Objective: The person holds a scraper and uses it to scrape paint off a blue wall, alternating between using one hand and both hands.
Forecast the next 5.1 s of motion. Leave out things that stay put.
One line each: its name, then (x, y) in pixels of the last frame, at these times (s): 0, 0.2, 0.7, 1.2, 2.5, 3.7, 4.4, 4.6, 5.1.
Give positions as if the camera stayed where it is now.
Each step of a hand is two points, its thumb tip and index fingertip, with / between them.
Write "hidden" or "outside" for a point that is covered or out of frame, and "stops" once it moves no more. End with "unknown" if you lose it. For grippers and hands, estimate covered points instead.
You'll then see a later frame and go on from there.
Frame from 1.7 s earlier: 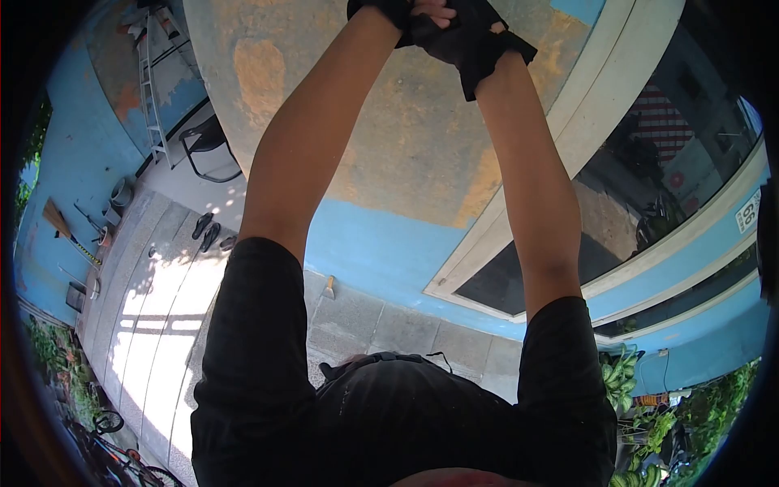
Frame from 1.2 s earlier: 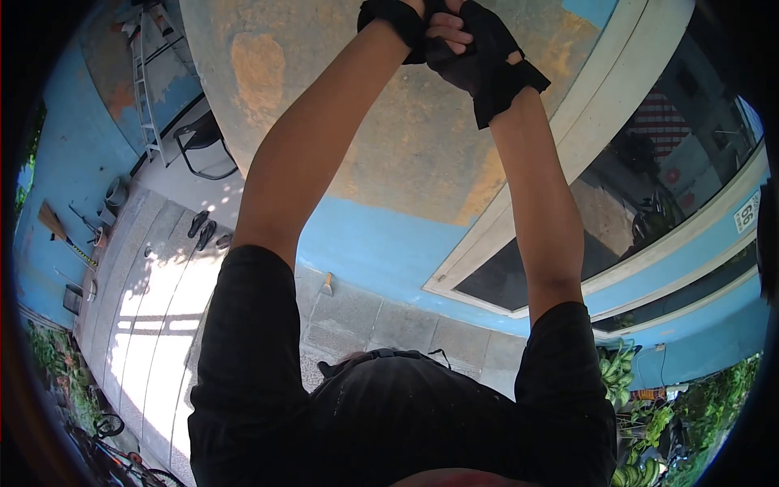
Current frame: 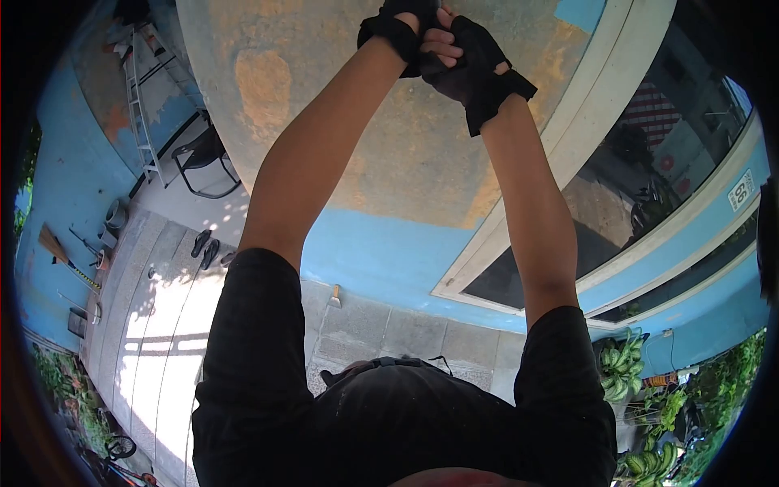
metal paint scraper with black handle: (436, 17) (431, 11) outside (416, 42) (417, 354) (407, 433) (320, 428) (298, 418) (246, 401)
left hand: outside outside outside (415, 24)/(424, 49) (418, 371)/(435, 374) (345, 448)/(385, 456) (270, 448)/(292, 430) (246, 426)/(262, 413) (216, 401)/(232, 409)
right hand: (441, 1)/(444, 5) (439, 3)/(439, 4) outside (421, 57)/(416, 50) (402, 375)/(417, 352) (397, 451)/(406, 429) (319, 447)/(317, 426) (297, 433)/(294, 418) (248, 413)/(251, 412)

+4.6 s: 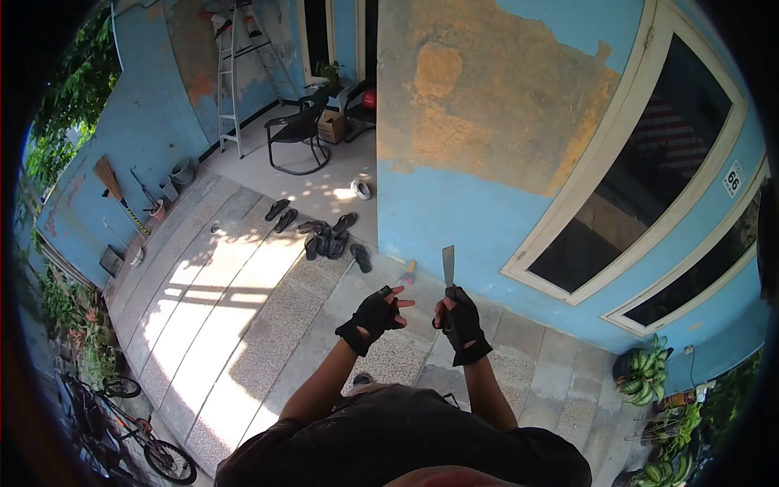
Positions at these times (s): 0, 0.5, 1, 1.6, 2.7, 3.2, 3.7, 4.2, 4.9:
metal paint scraper with black handle: (450, 282) (406, 264) (427, 258) (498, 235) (498, 189) (529, 151) (549, 54) (552, 47) (551, 44)
left hand: (393, 294)/(404, 291) (354, 279)/(366, 292) (381, 270)/(392, 272) (426, 224)/(436, 223) (434, 166)/(445, 170) (482, 145)/(489, 150) (546, 42)/(554, 54) (550, 37)/(554, 46) (548, 32)/(552, 42)
right hand: (446, 297)/(443, 287) (404, 276)/(404, 278) (424, 269)/(425, 271) (495, 245)/(495, 246) (495, 194)/(495, 197) (528, 157)/(525, 155) (554, 62)/(555, 60) (555, 54)/(560, 52) (552, 50)/(556, 48)

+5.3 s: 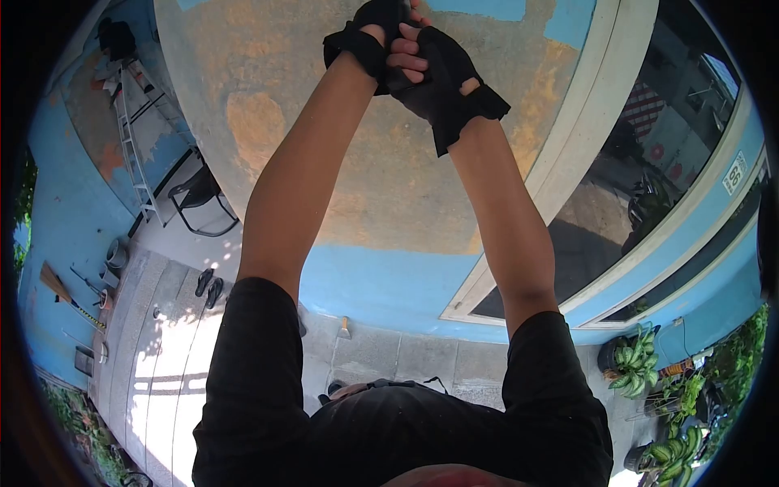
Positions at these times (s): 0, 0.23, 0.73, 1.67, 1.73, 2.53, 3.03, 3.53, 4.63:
metal paint scraper with black handle: (408, 12) (405, 11) (416, 25) (416, 14) (416, 19) (421, 23) (434, 31) (435, 34) (398, 17)
left hand: outside/(415, 11) outside/(419, 15) (412, 1)/(422, 23) outside/(417, 18) outside/(423, 24) outside/(434, 24) (422, 10)/(442, 29) (422, 11)/(442, 31) outside/(408, 20)
right hand: (406, 32)/(418, 24) (406, 35)/(416, 26) (419, 42)/(426, 33) (417, 26)/(432, 21) (417, 32)/(430, 26) (423, 34)/(432, 25) (438, 49)/(444, 37) (442, 54)/(451, 45) (398, 32)/(405, 22)

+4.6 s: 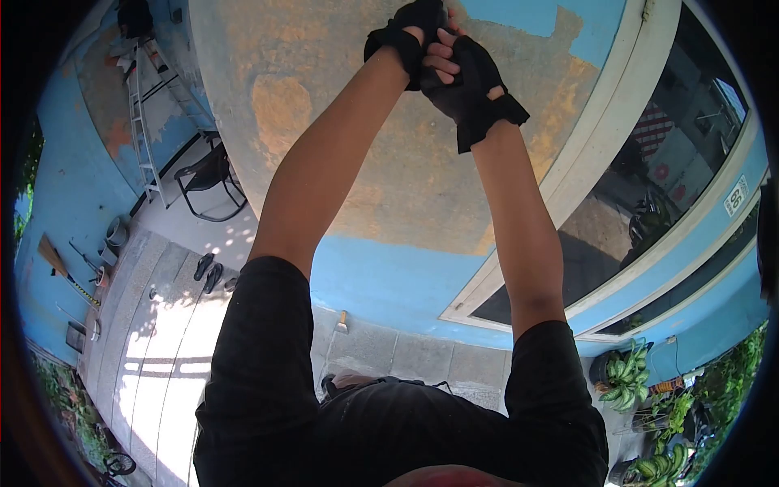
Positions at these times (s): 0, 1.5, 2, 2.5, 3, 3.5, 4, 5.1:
metal paint scraper with black handle: (442, 21) (345, 332) (374, 386) (399, 439) (361, 403) (263, 327) (283, 307) (315, 300)
left hand: outside/(450, 24) (343, 341)/(359, 352) (365, 381)/(384, 392) (356, 443)/(387, 446) (304, 419)/(336, 425) (270, 325)/(276, 334) (298, 311)/(305, 320) (330, 302)/(331, 295)
right hand: (442, 35)/(448, 26) (347, 353)/(358, 339) (372, 408)/(386, 396) (378, 452)/(392, 440) (346, 415)/(359, 401) (250, 376)/(251, 351) (330, 323)/(306, 319) (332, 327)/(335, 301)

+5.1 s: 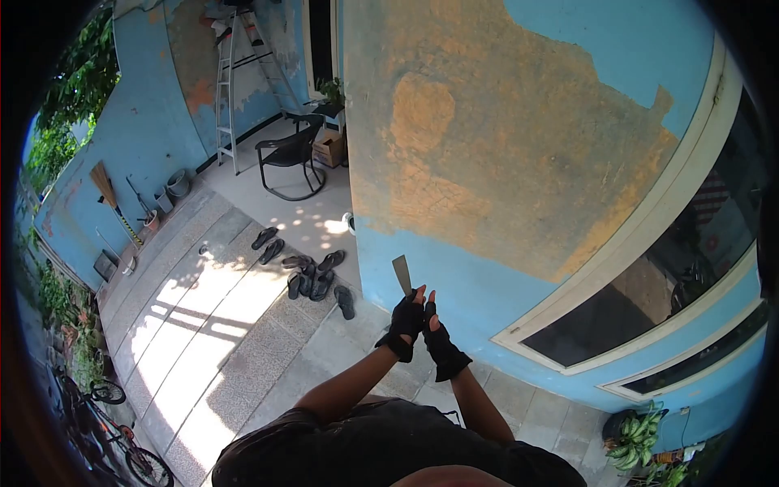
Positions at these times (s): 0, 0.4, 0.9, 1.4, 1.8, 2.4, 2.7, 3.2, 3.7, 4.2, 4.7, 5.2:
metal paint scraper with black handle: (408, 290) (369, 261) (375, 280) (411, 278) (495, 290) (538, 293) (539, 293) (561, 293) (556, 314) (592, 309) (543, 292) (587, 198)
small white cigarette: hidden hidden hidden (443, 294) (468, 295) (498, 296) (510, 297) (539, 295) hidden hidden hidden hidden
left hand: (423, 294)/(423, 289) (389, 274)/(398, 275) (393, 285)/(392, 294) (427, 282)/(434, 285) (501, 292)/(513, 293) (527, 314)/(530, 307) (505, 286)/(510, 284) (536, 299)/(541, 284) (576, 350)/(602, 392) (515, 263)/(546, 261) (506, 302)/(518, 306) (578, 194)/(586, 208)
right hand: (432, 314)/(432, 293) (341, 302)/(326, 274) (374, 364)/(368, 347) (427, 315)/(430, 291) (496, 329)/(505, 308) (531, 317)/(523, 308) (531, 317)/(523, 302) (546, 309)/(545, 294) (542, 327)/(541, 316) (578, 329)/(576, 309) (537, 316)/(533, 293) (603, 223)/(589, 232)

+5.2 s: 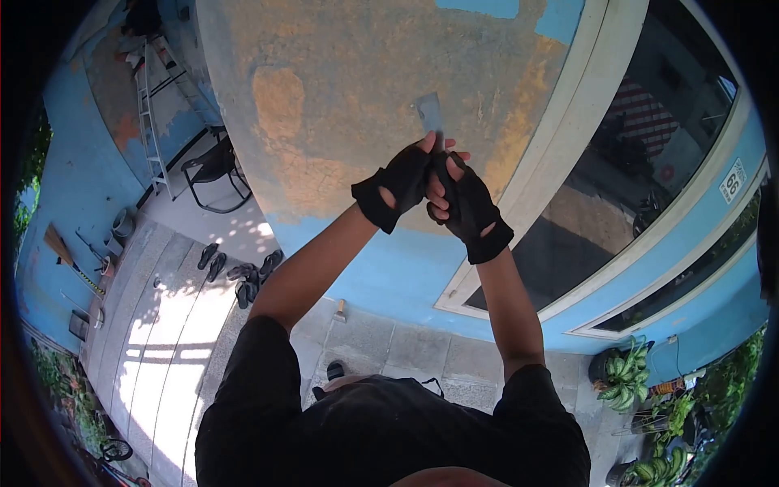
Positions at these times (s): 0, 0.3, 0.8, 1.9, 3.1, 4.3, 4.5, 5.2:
metal paint scraper with black handle: (437, 135) (446, 61) (448, 40) (447, 37) (438, 18) (443, 16) (451, 31) (453, 23)
left hand: (427, 134)/(450, 147) (443, 42)/(462, 62) (442, 15)/(454, 32) (440, 15)/(451, 30) (435, 6)/(444, 22) outside/(448, 14) (441, 8)/(453, 24) (446, 6)/(460, 23)
right hand: (459, 158)/(444, 172) (460, 75)/(460, 72) (454, 48)/(462, 46) (453, 45)/(457, 35) (442, 31)/(448, 23) (449, 27)/(453, 21) (451, 39)/(458, 33) (460, 37)/(465, 31)

